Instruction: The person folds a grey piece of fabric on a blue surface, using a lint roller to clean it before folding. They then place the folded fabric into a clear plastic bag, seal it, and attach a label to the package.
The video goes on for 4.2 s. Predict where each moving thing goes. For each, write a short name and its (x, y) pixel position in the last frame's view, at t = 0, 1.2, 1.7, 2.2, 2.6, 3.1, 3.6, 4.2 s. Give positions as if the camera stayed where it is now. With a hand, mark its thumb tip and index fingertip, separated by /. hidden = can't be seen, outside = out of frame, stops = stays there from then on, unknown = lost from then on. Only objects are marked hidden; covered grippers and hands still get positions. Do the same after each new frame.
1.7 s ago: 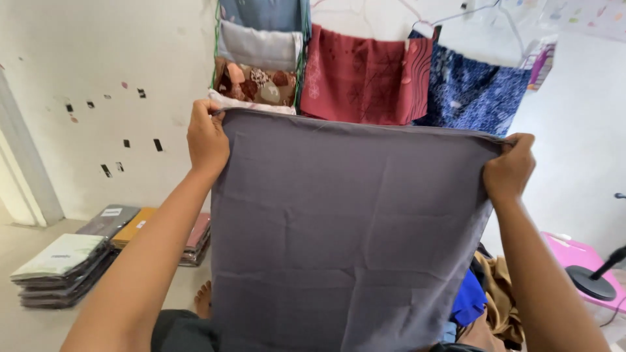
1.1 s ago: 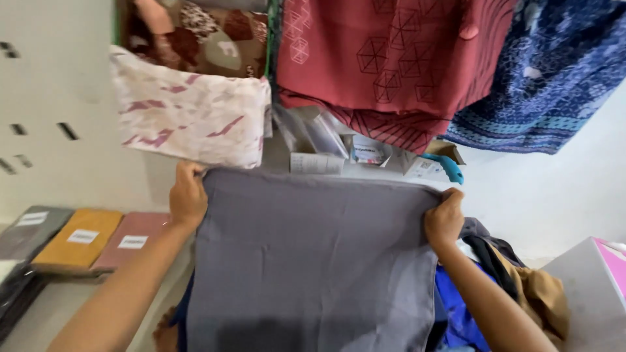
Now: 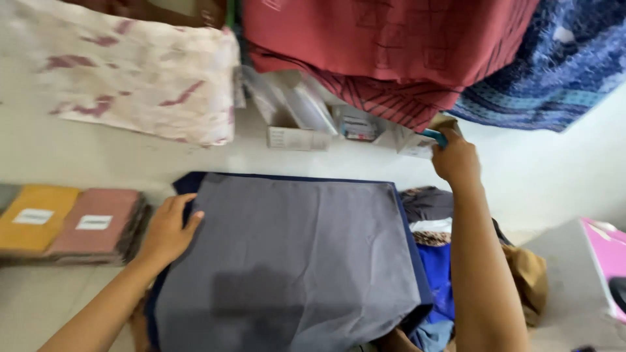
grey fabric: (291, 266) (308, 306) (319, 307) (288, 271) (296, 264) stops
teal and white lint roller: (434, 137) (342, 270) (333, 257) (311, 244) (232, 257) (206, 185) (245, 285) (269, 201)
left hand: (199, 212)/(194, 195) (215, 330)/(201, 310) (231, 273)/(196, 260) (175, 307)/(167, 304) (193, 259)/(185, 247) (187, 256)/(185, 243) (189, 258)/(185, 245) (189, 261)/(184, 247)
right hand: (433, 144)/(440, 133) (353, 259)/(347, 241) (345, 248)/(340, 226) (329, 240)/(327, 224) (286, 260)/(285, 244) (238, 204)/(238, 185) (286, 323)/(287, 298) (284, 229)/(283, 211)

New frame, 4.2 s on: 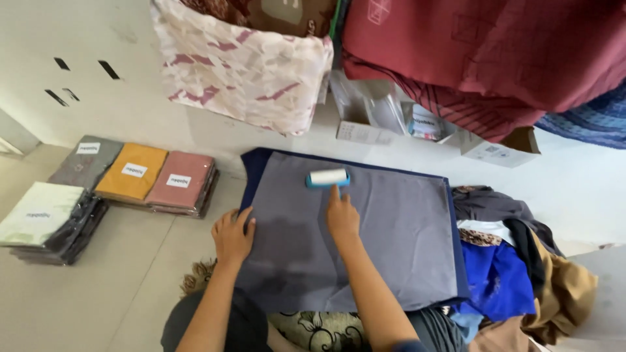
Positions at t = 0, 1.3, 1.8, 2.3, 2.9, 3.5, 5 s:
teal and white lint roller: (329, 181) (398, 282) (395, 176) (430, 286) (432, 193) (454, 231) (514, 156)
left hand: (254, 220)/(251, 208) (299, 219)/(291, 198) (299, 220)/(291, 199) (300, 220)/(292, 199) (299, 219)/(291, 198) (299, 220)/(291, 200) (277, 164)/(275, 152)
right hand: (335, 204)/(335, 188) (404, 319)/(411, 294) (398, 194)/(401, 180) (434, 323)/(442, 299) (438, 212)/(443, 198) (457, 256)/(466, 241) (434, 193)/(445, 178)

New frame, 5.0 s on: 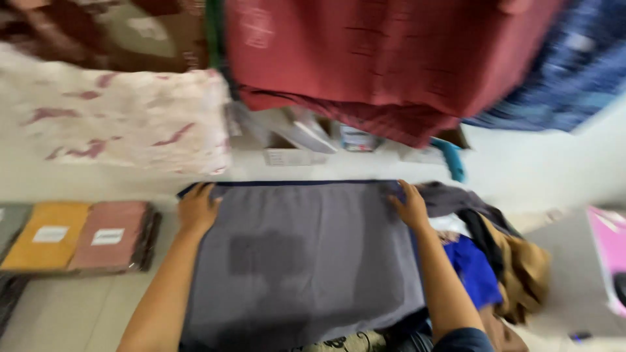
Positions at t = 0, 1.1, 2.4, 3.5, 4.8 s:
grey fabric: (305, 262) (301, 296) (301, 298) (309, 254) (309, 256)
teal and white lint roller: (449, 156) (449, 156) (449, 156) (449, 156) (463, 159)
left hand: (219, 197)/(213, 184) (173, 322)/(174, 319) (203, 264)/(199, 255) (207, 187)/(197, 186) (216, 223)/(213, 205)
right hand: (390, 197)/(398, 180) (434, 298)/(420, 300) (407, 254)/(410, 245) (421, 181)/(422, 184) (474, 208)/(489, 183)

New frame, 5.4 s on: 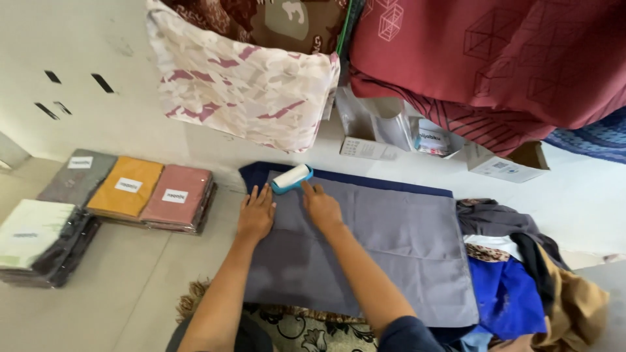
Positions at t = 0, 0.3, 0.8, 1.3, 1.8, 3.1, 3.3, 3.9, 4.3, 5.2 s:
teal and white lint roller: (293, 180) (348, 205) (452, 224) (356, 194) (475, 225) (356, 211) (319, 206) (453, 201) (359, 218) (539, 164)
left hand: (274, 203)/(271, 188) (275, 204)/(273, 189) (273, 198)/(265, 187) (297, 200)/(291, 181) (296, 199)/(290, 181) (296, 200)/(290, 181) (296, 200)/(290, 182) (297, 200)/(291, 182) (298, 200)/(293, 183) (288, 210)/(290, 201)
right hand: (306, 198)/(304, 184) (372, 217)/(362, 205) (485, 226)/(466, 215) (370, 192)/(362, 185) (474, 252)/(484, 253) (373, 214)/(372, 202) (328, 205)/(323, 199) (463, 195)/(463, 193) (372, 218)/(368, 212) (567, 185)/(561, 171)

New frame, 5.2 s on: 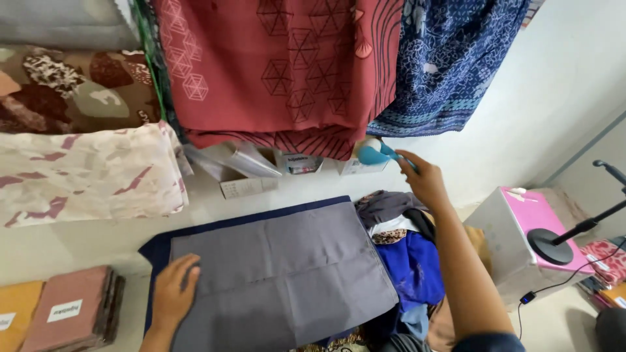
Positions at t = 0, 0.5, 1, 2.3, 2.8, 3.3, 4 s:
grey fabric: (284, 279) (284, 279) (284, 279) (268, 246) (272, 252) (275, 251) (264, 277)
left hand: (197, 269)/(198, 259) outside/(237, 332) outside/(211, 339) (175, 242)/(172, 250) (176, 247)/(168, 247) (158, 257)/(155, 258) (160, 272)/(157, 272)
right hand: (402, 161)/(397, 152) (328, 231)/(323, 217) (329, 325)/(305, 308) (352, 208)/(355, 213) (350, 211)/(349, 205) (369, 213)/(368, 207) (351, 224)/(351, 221)

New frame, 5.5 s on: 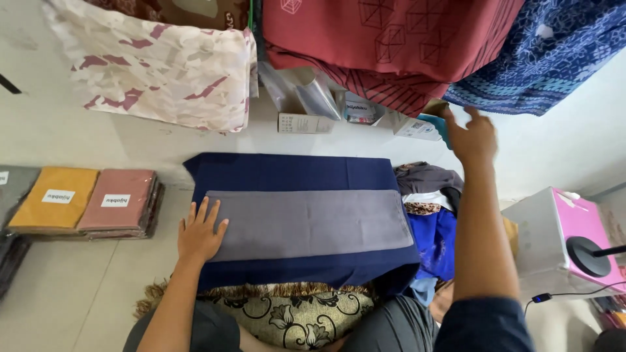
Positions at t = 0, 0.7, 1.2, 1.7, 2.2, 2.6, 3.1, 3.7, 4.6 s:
teal and white lint roller: (439, 126) (284, 233) (330, 223) (372, 203) (307, 199) (412, 202) (262, 241) (404, 224) (451, 107)
left hand: (227, 220)/(218, 204) (227, 223)/(219, 207) (229, 223)/(221, 205) (229, 219)/(216, 204) (246, 221)/(238, 202) (244, 221)/(237, 202) (242, 220)/(236, 201) (244, 220)/(238, 200) (222, 219)/(205, 226)
right hand: (444, 110)/(466, 110) (324, 229)/(311, 223) (368, 220)/(348, 218) (408, 205)/(388, 198) (325, 198)/(314, 195) (430, 202)/(421, 198) (282, 235)/(270, 235) (424, 224)/(413, 221) (457, 117)/(452, 113)

